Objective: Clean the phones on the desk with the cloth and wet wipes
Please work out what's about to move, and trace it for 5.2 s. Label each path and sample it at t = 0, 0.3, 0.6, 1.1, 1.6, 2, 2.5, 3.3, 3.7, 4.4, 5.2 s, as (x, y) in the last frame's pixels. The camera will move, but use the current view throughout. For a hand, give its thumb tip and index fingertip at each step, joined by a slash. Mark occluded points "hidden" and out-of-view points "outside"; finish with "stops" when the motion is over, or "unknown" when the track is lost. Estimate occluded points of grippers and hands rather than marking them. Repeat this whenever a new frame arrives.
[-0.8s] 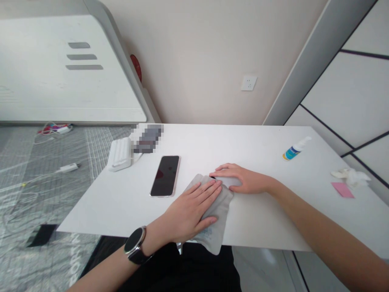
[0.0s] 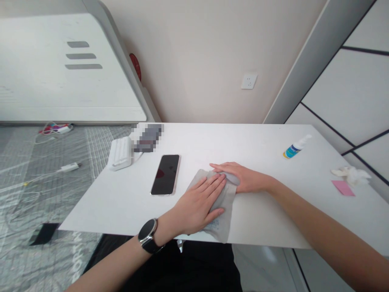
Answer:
gray cleaning cloth: (211, 204) (215, 202) (196, 213) (217, 200) (199, 210) (215, 201) (211, 208) (215, 202) (199, 209) (213, 197) (215, 201)
white-backed smartphone with black screen: hidden hidden (206, 194) (201, 207) (208, 195) (201, 208) (200, 208) (199, 208) (207, 196) (198, 202) (200, 207)
left hand: (225, 213)/(227, 183) (228, 215)/(234, 187) (204, 231)/(216, 202) (228, 204)/(237, 182) (202, 226)/(218, 201) (223, 208)/(232, 183) (217, 215)/(230, 191) (221, 209)/(231, 187) (205, 217)/(216, 190) (222, 203)/(231, 182) (221, 208)/(233, 186)
right hand: (225, 191)/(210, 166) (225, 190)/(210, 166) (225, 198)/(209, 169) (226, 190)/(209, 166) (224, 198)/(208, 168) (225, 192)/(209, 168) (224, 193)/(208, 166) (223, 194)/(208, 169) (223, 201)/(209, 168) (224, 200)/(212, 176) (226, 193)/(213, 177)

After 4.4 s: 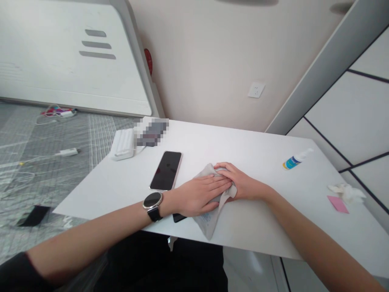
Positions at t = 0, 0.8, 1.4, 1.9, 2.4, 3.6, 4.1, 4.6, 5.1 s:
gray cleaning cloth: (211, 198) (213, 202) (199, 206) (196, 197) (214, 187) (240, 183) (241, 181) (242, 182) (231, 185)
white-backed smartphone with black screen: (196, 201) (197, 206) (202, 197) (206, 189) (221, 178) (238, 173) (239, 173) (238, 176) (232, 177)
left hand: (219, 205)/(231, 185) (218, 209)/(232, 189) (197, 210)/(221, 192) (185, 197)/(196, 194) (221, 172)/(221, 178) (239, 180)/(237, 159) (250, 187)/(247, 162) (255, 188)/(256, 162) (252, 195)/(253, 169)
right hand: (222, 202)/(213, 177) (224, 196)/(213, 178) (220, 206)/(209, 183) (219, 188)/(212, 184) (228, 163)/(225, 161) (250, 151)/(242, 145) (250, 151)/(243, 145) (255, 148)/(230, 147) (251, 150)/(225, 150)

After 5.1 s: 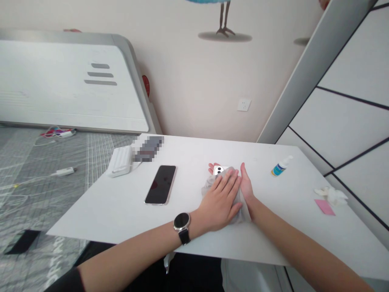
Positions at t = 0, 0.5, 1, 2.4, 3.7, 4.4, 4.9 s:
gray cleaning cloth: (223, 195) (223, 207) (222, 188) (226, 193) (224, 205) (222, 204) (222, 177)
white-backed smartphone with black screen: (224, 187) (223, 187) (224, 195) (224, 198) (220, 195) (219, 195) (221, 199)
left hand: (242, 203)/(242, 178) (225, 218)/(230, 193) (237, 197)/(235, 174) (237, 196)/(236, 174) (235, 214)/(230, 185) (236, 217)/(230, 183) (235, 174)/(221, 154)
right hand: (239, 161)/(216, 162) (239, 161)/(218, 158) (238, 161)/(217, 161) (234, 163)/(216, 163) (234, 167)/(213, 169) (233, 168)/(211, 170) (232, 165)/(216, 163)

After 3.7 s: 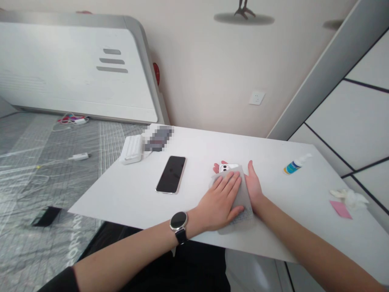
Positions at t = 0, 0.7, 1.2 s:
gray cleaning cloth: (233, 198) (232, 197) (231, 171)
left hand: (245, 208)/(241, 179) (246, 211)/(240, 177) (246, 168)/(232, 147)

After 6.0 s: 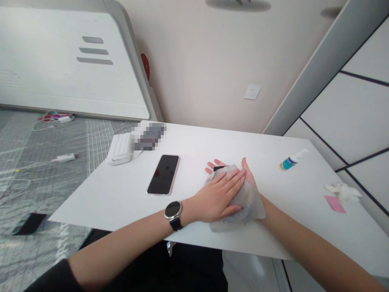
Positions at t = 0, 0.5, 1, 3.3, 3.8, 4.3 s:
gray cleaning cloth: (236, 200) (229, 193) (233, 182) hidden (230, 195) (212, 194)
white-backed smartphone with black screen: (228, 191) (229, 198) (230, 199) (214, 183) (207, 187) (230, 164)
left hand: (240, 207)/(243, 176) (243, 201)/(242, 171) (243, 181)/(236, 157) unknown
right hand: (238, 155)/(215, 161) (240, 157)/(218, 158) (240, 158)/(217, 156) (202, 155)/(198, 142) (223, 175)/(221, 153) (231, 153)/(245, 135)

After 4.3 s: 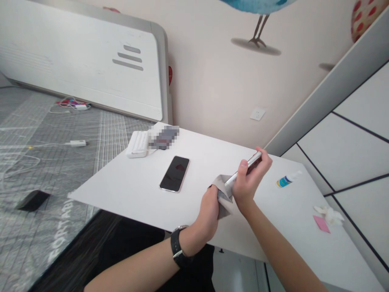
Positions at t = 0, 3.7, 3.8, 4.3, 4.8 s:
gray cleaning cloth: (222, 194) hidden (211, 198) (214, 197) (209, 203)
white-backed smartphone with black screen: (241, 171) (218, 205) (218, 197) (217, 195) (213, 205)
right hand: (244, 162)/(256, 149) (227, 183)/(219, 177) (227, 180)/(222, 174) (226, 184)/(226, 178) (230, 198)/(221, 184)

